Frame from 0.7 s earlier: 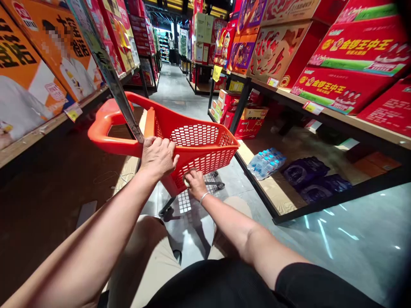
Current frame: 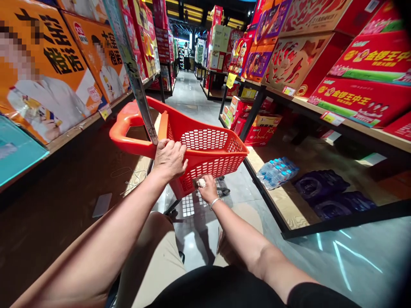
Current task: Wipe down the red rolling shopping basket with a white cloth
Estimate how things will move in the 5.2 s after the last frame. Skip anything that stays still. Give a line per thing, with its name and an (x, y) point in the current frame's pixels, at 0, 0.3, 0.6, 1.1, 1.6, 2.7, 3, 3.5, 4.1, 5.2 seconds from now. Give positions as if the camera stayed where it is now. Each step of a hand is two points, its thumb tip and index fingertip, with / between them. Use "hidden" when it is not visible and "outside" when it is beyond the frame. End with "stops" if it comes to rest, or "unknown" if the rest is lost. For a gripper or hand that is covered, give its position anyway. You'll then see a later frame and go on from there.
red rolling shopping basket: (195, 152) (192, 154) (192, 153) (186, 153) (182, 152) (178, 154) (179, 152) (182, 147) (182, 141) (182, 146)
white cloth: (201, 182) (216, 150) (197, 158) (233, 158) (202, 183) (223, 160) (210, 160) (231, 161) (218, 177) (223, 158)
left hand: (187, 159)/(184, 154) (187, 161)/(183, 154) (183, 160)/(178, 152) (183, 160)/(183, 149) (187, 166)/(188, 154) (193, 164)/(190, 156) (193, 164)/(191, 157) (197, 161)/(196, 152) (208, 159)/(209, 154) (202, 164)/(200, 160)
right hand: (202, 182)/(201, 176) (212, 160)/(212, 144) (199, 161)/(192, 149) (229, 159)/(229, 152) (205, 184)/(200, 182) (220, 166)/(220, 154) (212, 164)/(205, 156) (228, 164)/(229, 155) (218, 182)/(218, 171) (222, 165)/(221, 152)

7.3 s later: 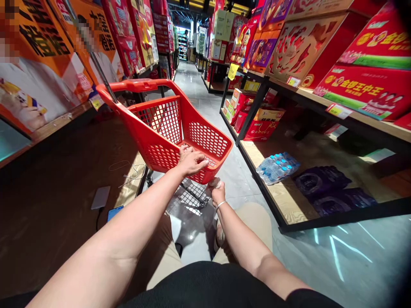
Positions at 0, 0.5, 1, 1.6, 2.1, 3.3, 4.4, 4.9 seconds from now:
white cloth: (219, 168) (228, 149) (223, 149) (227, 163) (229, 162) (202, 123) (186, 189) (192, 174)
left hand: (209, 162)/(201, 166) (207, 164)/(199, 167) (193, 162)/(190, 166) (205, 171)/(200, 169) (191, 173)/(189, 171) (182, 180)/(181, 172) (175, 169)/(170, 172) (170, 167)/(161, 175)

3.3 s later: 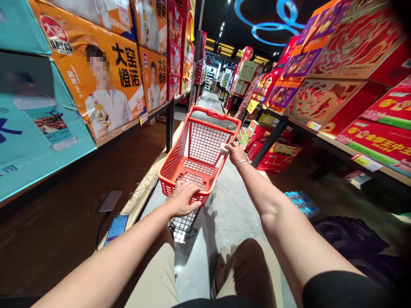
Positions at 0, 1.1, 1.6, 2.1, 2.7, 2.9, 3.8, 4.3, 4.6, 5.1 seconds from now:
red rolling shopping basket: (198, 158) (201, 161) (203, 162) (207, 163) (211, 163) (212, 162) (212, 165) (211, 164) (210, 165) (211, 168)
white cloth: (225, 149) (198, 212) (206, 197) (220, 178) (226, 165) (206, 174) (213, 195) (212, 196) (235, 172) (229, 186)
left hand: (199, 202)/(199, 194) (194, 189)/(188, 191) (191, 187)/(180, 193) (199, 184)/(198, 177) (199, 196)/(201, 178) (197, 192)/(199, 178) (191, 191)/(194, 175) (182, 180)/(181, 176) (199, 176)/(200, 164) (201, 182)/(206, 168)
right hand: (227, 151)/(222, 150) (202, 212)/(199, 205) (207, 202)/(205, 195) (218, 190)/(219, 177) (228, 176)/(222, 165) (213, 181)/(204, 174) (215, 194)/(213, 195) (214, 198)/(212, 200) (231, 180)/(230, 174) (230, 188)/(227, 186)

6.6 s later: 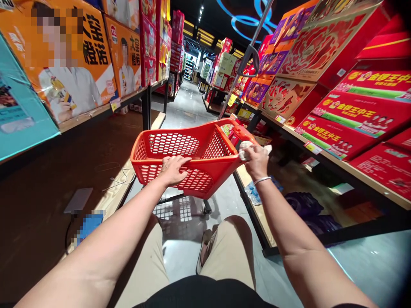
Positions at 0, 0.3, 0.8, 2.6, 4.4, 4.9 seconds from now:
white cloth: (247, 151) (217, 161) (210, 186) (238, 157) (248, 142) (235, 152)
left hand: (186, 171)/(191, 159) (185, 172)/(192, 160) (184, 171)/(191, 160) (210, 167)/(211, 156) (201, 169)/(197, 166) (202, 166)/(197, 165)
right hand: (248, 157)/(242, 151) (215, 170)/(210, 167) (215, 187)/(211, 186) (246, 165)/(233, 159) (250, 141)/(247, 139) unknown

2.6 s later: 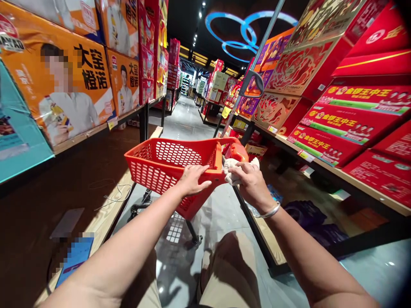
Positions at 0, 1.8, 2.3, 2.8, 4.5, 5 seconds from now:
red rolling shopping basket: (189, 171) (191, 176) (193, 177) hidden (202, 177) (200, 176)
white cloth: (234, 170) (243, 154) (230, 165) (209, 184) (226, 156) (213, 166)
left hand: (207, 181)/(207, 169) (197, 183)/(193, 181) (198, 181)/(194, 179) unknown
right hand: (242, 178)/(229, 172) (244, 153)/(241, 151) unknown

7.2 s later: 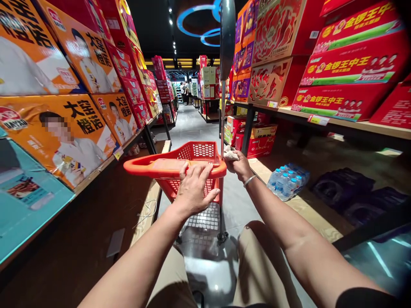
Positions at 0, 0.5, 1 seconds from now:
white cloth: (229, 155) (217, 159) (206, 163)
left hand: (218, 188)/(215, 166) (206, 189)/(201, 175) (165, 176)/(161, 167)

